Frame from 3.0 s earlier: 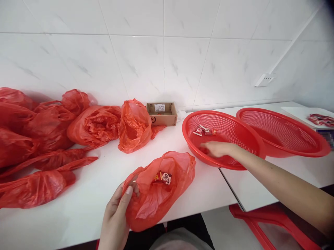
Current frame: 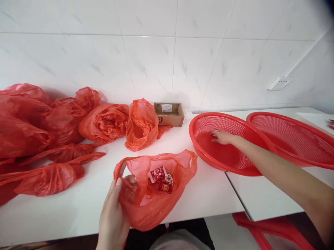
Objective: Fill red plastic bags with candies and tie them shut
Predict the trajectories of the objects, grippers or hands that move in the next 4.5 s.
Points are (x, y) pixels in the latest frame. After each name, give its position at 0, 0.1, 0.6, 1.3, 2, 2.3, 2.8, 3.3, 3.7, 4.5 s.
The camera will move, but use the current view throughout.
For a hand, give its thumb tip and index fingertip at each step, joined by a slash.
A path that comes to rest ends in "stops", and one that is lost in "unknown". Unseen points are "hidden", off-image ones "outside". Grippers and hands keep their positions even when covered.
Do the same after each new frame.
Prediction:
red plastic bag: (154, 189) (154, 188) (155, 187) (153, 188) (148, 189) (148, 191) (149, 174) (157, 180) (158, 185) (138, 185)
small orange-red candy packet: (213, 138) (213, 136) (200, 145) (163, 182) (163, 182) (163, 182) hidden hidden hidden hidden
dark red candy packet with white emblem: (213, 134) (213, 133) (198, 134) (180, 157) (156, 191) (156, 191) hidden hidden hidden hidden
left hand: (123, 176)/(124, 165) (123, 177)/(124, 166) (126, 174)/(126, 164) (127, 176)/(128, 165) (110, 179)/(114, 175) (107, 180)/(110, 182) (83, 159)/(76, 145) (95, 154)/(96, 148) (96, 155)/(102, 156) (91, 157)/(94, 158)
right hand: (211, 139)/(210, 136) (212, 140)/(210, 139) (206, 143)/(203, 137) (182, 164)/(180, 146) (188, 174)/(182, 163) (196, 173)/(195, 175) (217, 130)/(207, 130) (213, 127)/(202, 117) (211, 141)/(203, 135) (156, 137)/(152, 128)

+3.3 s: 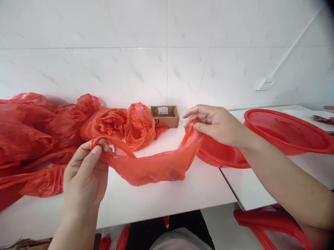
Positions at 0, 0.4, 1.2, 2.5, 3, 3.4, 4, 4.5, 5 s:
red plastic bag: (151, 165) (152, 170) (136, 172) (144, 166) (144, 165) (152, 162) (149, 148) (158, 160) (159, 161)
left hand: (100, 146)/(101, 141) (101, 147)/(105, 148) (95, 152)/(97, 152) (151, 121)/(148, 137) (151, 147)/(151, 150) (142, 142)/(149, 139) (128, 150)/(138, 159) (142, 151)/(147, 155) (144, 156)/(140, 160)
right hand: (197, 122)/(188, 114) (196, 133)/(190, 129) (149, 129)/(146, 123) (150, 125)/(147, 115) (154, 133)/(151, 132) (151, 140)/(150, 145) (168, 137)/(169, 143) (164, 141)/(165, 145) (169, 143)/(170, 146)

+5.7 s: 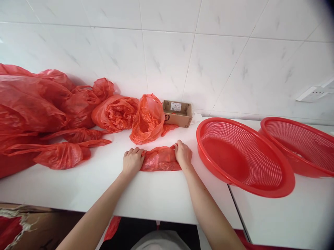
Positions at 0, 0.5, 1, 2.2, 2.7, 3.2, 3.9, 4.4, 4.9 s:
red plastic bag: (160, 159) (155, 159) (162, 161) hidden (76, 142) (78, 148) (82, 146) (81, 142) (81, 142)
red plastic basket: (301, 145) (301, 145) (301, 145) (301, 145) (301, 145) (301, 145) (301, 145) (301, 145) (319, 147)
left hand: (145, 154)/(142, 153) (129, 157)/(129, 159) (164, 153)/(162, 149) unknown
right hand: (177, 145)/(177, 146) (175, 146)/(176, 147) (179, 142)/(177, 143) (178, 143)/(178, 143) (177, 143)/(177, 143) (177, 143)/(177, 143) (177, 143)/(176, 144) (180, 153)/(175, 146) (311, 164)/(306, 159)

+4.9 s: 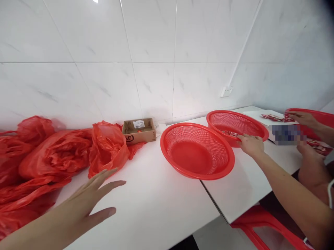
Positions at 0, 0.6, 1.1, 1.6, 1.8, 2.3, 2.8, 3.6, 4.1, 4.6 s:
red plastic bag: hidden hidden hidden hidden (106, 154) (112, 153) (111, 144) (110, 201) (99, 208) (125, 224)
red plastic basket: (237, 127) (194, 108) (116, 211) (184, 158) stops
left hand: (108, 210)/(119, 183) (131, 217)/(136, 193) (66, 249)/(74, 233) (92, 238)/(101, 220) (97, 232)/(105, 216) (99, 211)/(92, 193) (120, 191)/(116, 179) (72, 227)/(78, 225) (40, 245)/(48, 232) (111, 237)/(117, 215)
right hand: (239, 140)/(237, 137) (220, 136)/(206, 131) (171, 219)/(148, 236) (174, 180)/(165, 164) (132, 170)/(131, 159) (113, 162)/(116, 158) (113, 155)/(113, 154) (150, 173)/(150, 172) (147, 167)/(151, 179) (137, 180)/(141, 178)

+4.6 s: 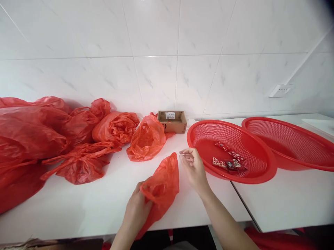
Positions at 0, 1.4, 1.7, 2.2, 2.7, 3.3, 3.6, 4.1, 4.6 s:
red plastic bag: (160, 190) (188, 218) (185, 201) (169, 187) (174, 179) (176, 181) stops
dark candy packet: (230, 165) (220, 149) (192, 208) (177, 173) stops
red and white patterned candy packet: (219, 162) (216, 142) (179, 184) (177, 172) (171, 176) stops
dark red candy packet with white emblem: (237, 164) (237, 164) (237, 164) (237, 164) (237, 164) (237, 164) (237, 167) (241, 165) (229, 169)
red polka-dot candy packet: (235, 156) (235, 156) (235, 156) (235, 156) (235, 156) hidden hidden hidden (235, 167)
left hand: (149, 195)/(153, 181) (150, 212)/(151, 219) (161, 189)/(158, 172) (158, 185)/(149, 167) (156, 185)/(150, 169) (155, 189)/(152, 171) (154, 189)/(152, 173) (151, 191)/(148, 175) (152, 192)/(147, 176)
right hand: (179, 157)/(181, 157) (214, 149)/(215, 146) (183, 193)/(183, 187) (177, 178)/(176, 175) (169, 220)/(165, 212) (214, 155)/(211, 146) (234, 170)/(227, 161) (239, 167)/(229, 158) (227, 171)/(232, 168)

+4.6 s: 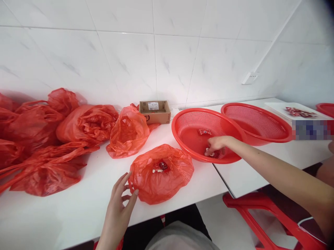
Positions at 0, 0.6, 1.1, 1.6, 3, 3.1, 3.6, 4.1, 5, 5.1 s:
red plastic bag: (161, 174) (160, 175) (157, 173) (158, 172) (153, 175) (153, 174) (157, 177) (152, 169) (162, 161) (164, 161)
red plastic basket: (209, 135) (209, 135) (209, 135) (209, 135) (208, 142) (208, 140) (205, 129) stops
dark red candy packet with white emblem: (210, 152) (155, 172) (148, 175) (148, 175) (148, 175) (148, 175) (148, 175) hidden hidden hidden
red polka-dot candy packet: (215, 149) (162, 163) (161, 183) (161, 183) (161, 183) (161, 183) (161, 183) hidden hidden hidden
small red candy packet: (205, 132) (205, 132) (205, 132) hidden (152, 166) (152, 166) (152, 166) hidden hidden hidden
left hand: (137, 188)/(131, 173) (138, 178)/(137, 174) (132, 178)/(130, 177) (130, 182)/(126, 175) (128, 180)/(124, 174) (126, 180)/(124, 173) (130, 184)/(132, 179) (88, 165)/(74, 152) unknown
right hand: (208, 155)/(212, 151) (156, 163)/(157, 161) (159, 160)/(148, 152) unknown

